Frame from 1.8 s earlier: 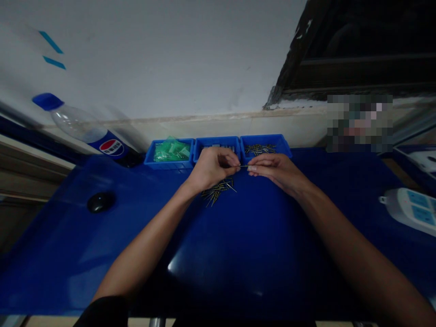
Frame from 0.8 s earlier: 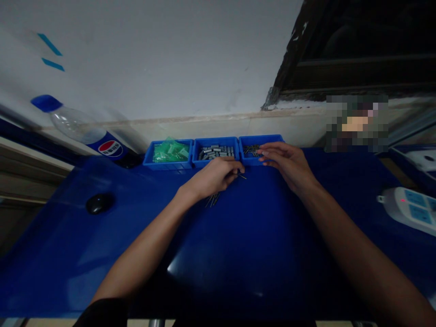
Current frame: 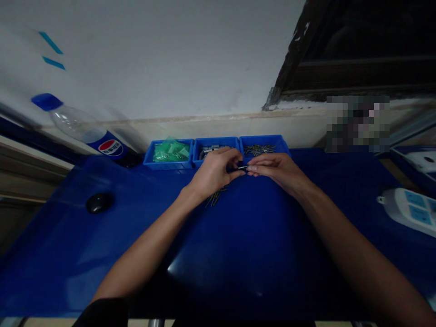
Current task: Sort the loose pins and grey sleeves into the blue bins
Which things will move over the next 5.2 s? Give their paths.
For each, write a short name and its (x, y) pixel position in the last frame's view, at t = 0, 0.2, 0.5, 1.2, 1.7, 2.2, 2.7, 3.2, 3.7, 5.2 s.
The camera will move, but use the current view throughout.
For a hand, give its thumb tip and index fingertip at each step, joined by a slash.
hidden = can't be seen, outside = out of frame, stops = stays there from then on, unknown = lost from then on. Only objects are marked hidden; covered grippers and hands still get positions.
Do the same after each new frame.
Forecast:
thin metal pin: (243, 167) (254, 153) hidden hidden hidden hidden hidden hidden hidden hidden
left hand: (242, 173)/(242, 163) (230, 179)/(234, 169) (224, 179)/(233, 177) (223, 175)/(232, 175) (243, 168)/(243, 170) (224, 184)/(229, 181) (222, 180)/(233, 177) (232, 173)/(243, 170) (240, 172)/(242, 168) (245, 168)/(243, 169)
right hand: (250, 167)/(249, 163) (258, 158)/(259, 146) (259, 155)/(259, 147) (258, 156)/(258, 150) (251, 168)/(248, 164) (261, 152)/(263, 143) (260, 152)/(260, 149) (257, 156)/(257, 153) (251, 166)/(250, 164) (252, 165)/(251, 163)

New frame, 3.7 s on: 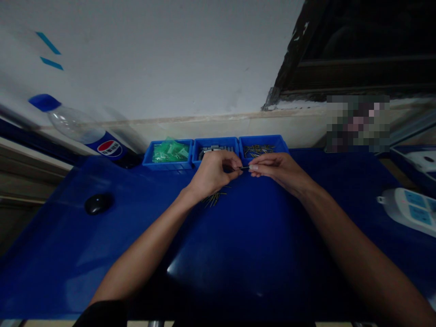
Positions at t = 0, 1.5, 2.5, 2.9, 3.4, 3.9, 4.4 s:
thin metal pin: hidden hidden hidden hidden (242, 172) (258, 158) hidden
left hand: (239, 172)/(241, 168) (244, 168)/(242, 170) (218, 176)/(225, 174) (220, 174)/(229, 176) (238, 169)/(247, 162) (240, 172)/(242, 169) (233, 175)/(239, 177)
right hand: (250, 167)/(250, 164) (252, 165)/(250, 163) (263, 150)/(263, 144) (253, 162)/(252, 159) (252, 164)/(249, 162) (257, 158)/(258, 154) (262, 150)/(260, 146)

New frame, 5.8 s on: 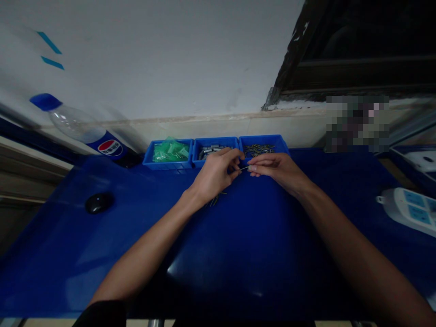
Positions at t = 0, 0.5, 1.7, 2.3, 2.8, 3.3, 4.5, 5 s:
thin metal pin: hidden hidden hidden (239, 168) (256, 157) hidden hidden hidden
left hand: (238, 169)/(245, 161) (216, 180)/(222, 174) (226, 183)/(237, 176) (239, 163)/(240, 156) (243, 172)/(245, 170) (253, 193)/(256, 194) (235, 173)/(240, 173) (225, 203)/(230, 200)
right hand: (247, 169)/(247, 165) (259, 156)/(259, 150) (257, 159)/(255, 156) (247, 171)/(248, 166) (256, 157)/(257, 152) (259, 154)/(259, 151) (260, 155)/(259, 146) (255, 162)/(253, 158)

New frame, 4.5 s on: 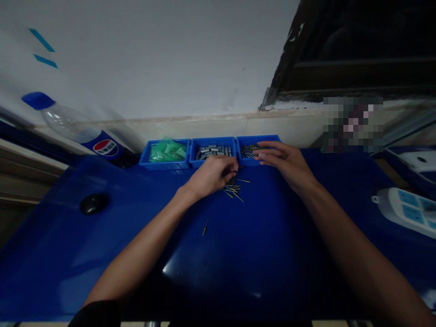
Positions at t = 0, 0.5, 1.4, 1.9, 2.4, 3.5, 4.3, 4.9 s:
thin metal pin: (205, 228) (205, 228) (205, 228) (205, 228) (203, 193) hidden hidden hidden
left hand: (232, 173)/(237, 173) (222, 203)/(227, 200) (209, 194)/(219, 192) (192, 186)/(200, 189) (196, 182)/(201, 185) (234, 161)/(235, 163) (205, 178)/(217, 177) (234, 166)/(237, 160)
right hand: (257, 155)/(256, 147) (252, 162)/(250, 158) (251, 163)/(249, 161) (200, 220)/(202, 210) (209, 195)/(209, 198) (248, 157)/(248, 154) (249, 159)/(248, 154) (243, 169)/(242, 165)

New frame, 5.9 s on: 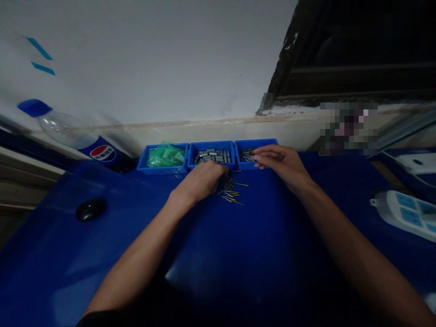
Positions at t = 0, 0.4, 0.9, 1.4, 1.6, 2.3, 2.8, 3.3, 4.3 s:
left hand: (216, 177)/(225, 180) (235, 170)/(240, 163) (238, 171)/(240, 165) unknown
right hand: (253, 158)/(253, 154) (247, 170)/(243, 164) (244, 172)/(242, 166) (257, 154)/(258, 148) (256, 154)/(257, 149) (247, 168)/(245, 165) (247, 173)/(245, 168) (260, 154)/(260, 150) (248, 168)/(246, 165)

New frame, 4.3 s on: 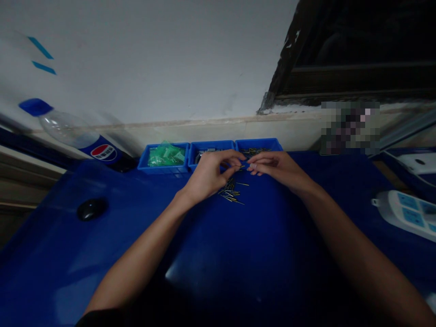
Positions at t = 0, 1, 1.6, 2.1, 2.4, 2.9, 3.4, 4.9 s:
left hand: (239, 168)/(248, 161) (226, 180)/(234, 182) (226, 177)/(238, 176) (239, 167)/(245, 158) (241, 167)/(243, 156) (246, 171)/(238, 160) unknown
right hand: (249, 167)/(247, 165) (263, 154)/(262, 148) (257, 158)/(257, 155) (252, 165)/(251, 163) (251, 174)/(246, 164) (247, 175)/(245, 171) (262, 154)/(264, 150) (257, 159)/(256, 157)

